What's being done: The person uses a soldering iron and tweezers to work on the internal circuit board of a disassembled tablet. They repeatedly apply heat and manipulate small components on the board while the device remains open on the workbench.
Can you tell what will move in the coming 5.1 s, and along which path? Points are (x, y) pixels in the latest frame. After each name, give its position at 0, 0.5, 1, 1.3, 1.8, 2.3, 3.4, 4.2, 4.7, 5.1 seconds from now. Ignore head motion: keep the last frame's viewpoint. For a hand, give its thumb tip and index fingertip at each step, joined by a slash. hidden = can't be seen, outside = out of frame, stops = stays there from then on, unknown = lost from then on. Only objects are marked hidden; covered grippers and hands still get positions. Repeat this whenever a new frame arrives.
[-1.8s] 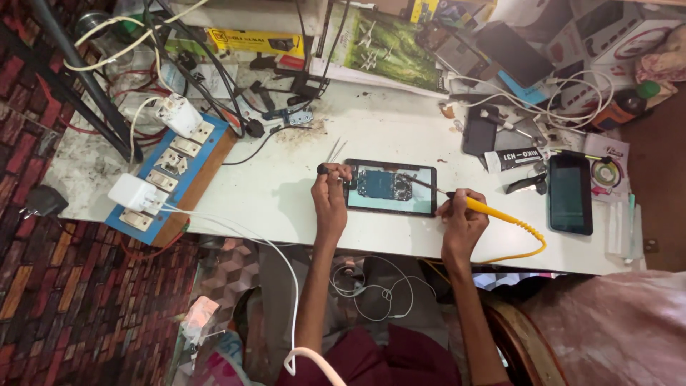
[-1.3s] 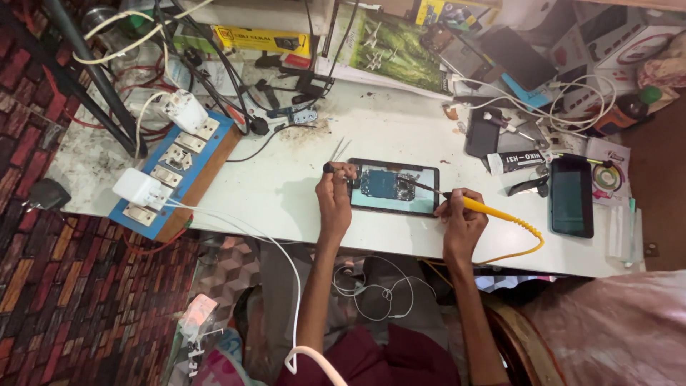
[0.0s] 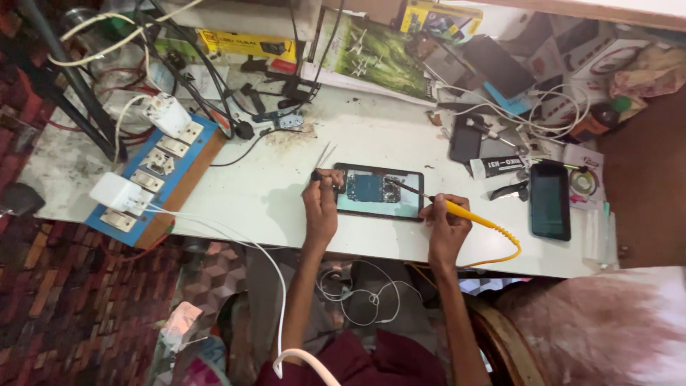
yellow soldering iron: (453, 208) (451, 207) (456, 212) (453, 211) (452, 214) (460, 216) (460, 214) (457, 212) (472, 214) (469, 214)
right hand: (440, 198)/(438, 200) (438, 197)/(437, 202) (443, 199)/(444, 206) (437, 200)/(441, 206) (437, 205)/(440, 210) (448, 204)/(446, 211) (447, 201)/(447, 209) (444, 201)/(443, 208) (459, 199)/(457, 206) (453, 199)/(453, 205)

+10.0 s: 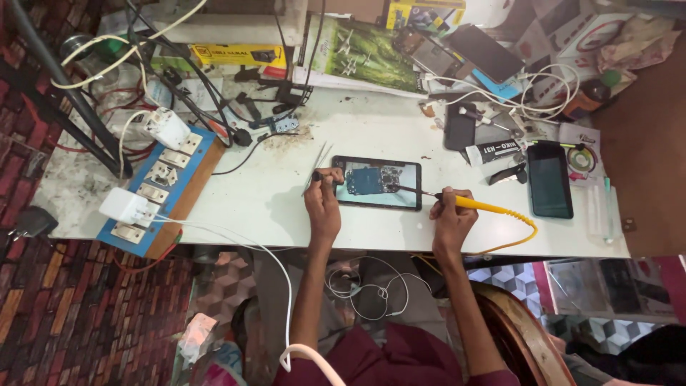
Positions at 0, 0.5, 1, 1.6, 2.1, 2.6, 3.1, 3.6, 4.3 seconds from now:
yellow soldering iron: (463, 202) (462, 201) (469, 204) (462, 201) (461, 199) (459, 199) (455, 200) (455, 199) (449, 197)
right hand: (449, 188)/(446, 195) (450, 189)/(447, 196) (458, 191)/(454, 199) (450, 188)/(447, 194) (448, 187)/(447, 193) (446, 185)/(442, 190) (438, 187)/(435, 191) stops

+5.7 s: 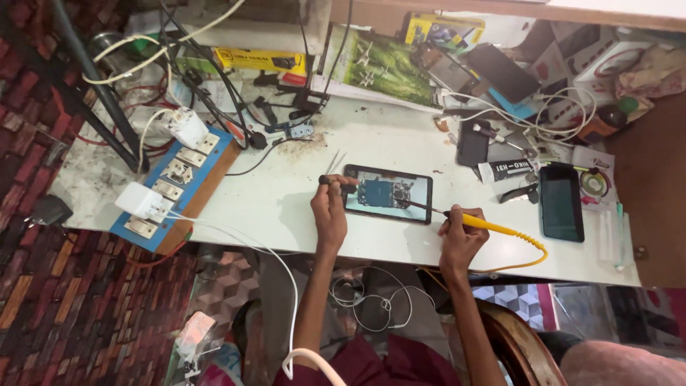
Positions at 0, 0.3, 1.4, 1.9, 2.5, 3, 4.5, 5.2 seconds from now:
yellow soldering iron: (469, 220) (469, 221) (474, 227) (471, 234) (470, 236) (468, 238) (498, 222) (486, 219)
small black-capped screwdriver: (325, 180) (321, 181) (312, 188) (325, 187) (321, 186) (334, 184) (339, 185) (343, 185)
left hand: (335, 179)/(347, 182) (332, 180)/(345, 181) (320, 187)/(329, 187) (332, 187)/(341, 192) (334, 186)/(345, 186) (346, 184)/(356, 188) (352, 185)/(361, 189) (355, 181)/(362, 188)
right hand: (456, 205)/(455, 215) (455, 206)/(455, 215) (460, 213)/(459, 219) (458, 217)/(458, 225) (455, 220)/(455, 227) (455, 220)/(453, 225) (484, 206)/(480, 216) (472, 205)/(469, 211)

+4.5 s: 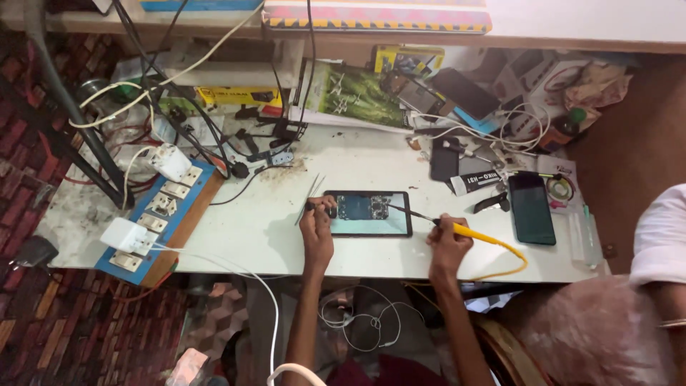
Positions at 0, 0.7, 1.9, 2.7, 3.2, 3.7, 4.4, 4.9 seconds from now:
yellow soldering iron: (459, 229) (448, 227) (442, 227) (443, 226) (443, 228) (446, 226) (438, 221) (447, 219)
right hand: (445, 216)/(442, 225) (434, 216)/(433, 222) (427, 216)/(427, 221) (426, 216)/(427, 220) (426, 218)/(427, 222) (429, 217)/(430, 221) (423, 212)/(425, 215) (436, 208)/(435, 216)

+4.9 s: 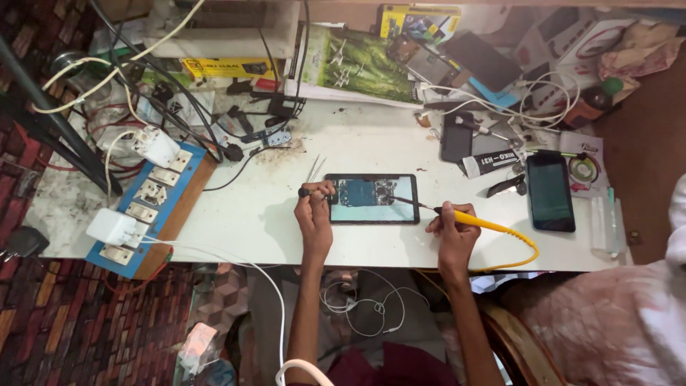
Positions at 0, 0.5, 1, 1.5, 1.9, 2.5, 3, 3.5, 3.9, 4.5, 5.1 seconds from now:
yellow soldering iron: (461, 217) (461, 212) (461, 218) (453, 218) (459, 220) (452, 219) (455, 221) (453, 220) (452, 218) (463, 211) (465, 190)
right hand: (448, 203)/(447, 212) (446, 199)/(445, 206) (446, 206)/(445, 212) (436, 208)/(438, 211) (442, 208)/(444, 212) (435, 208)/(435, 211) (440, 207)/(441, 214) (438, 210)/(437, 215) (435, 207)/(435, 211) (449, 202)/(444, 197) (451, 174)/(448, 181)

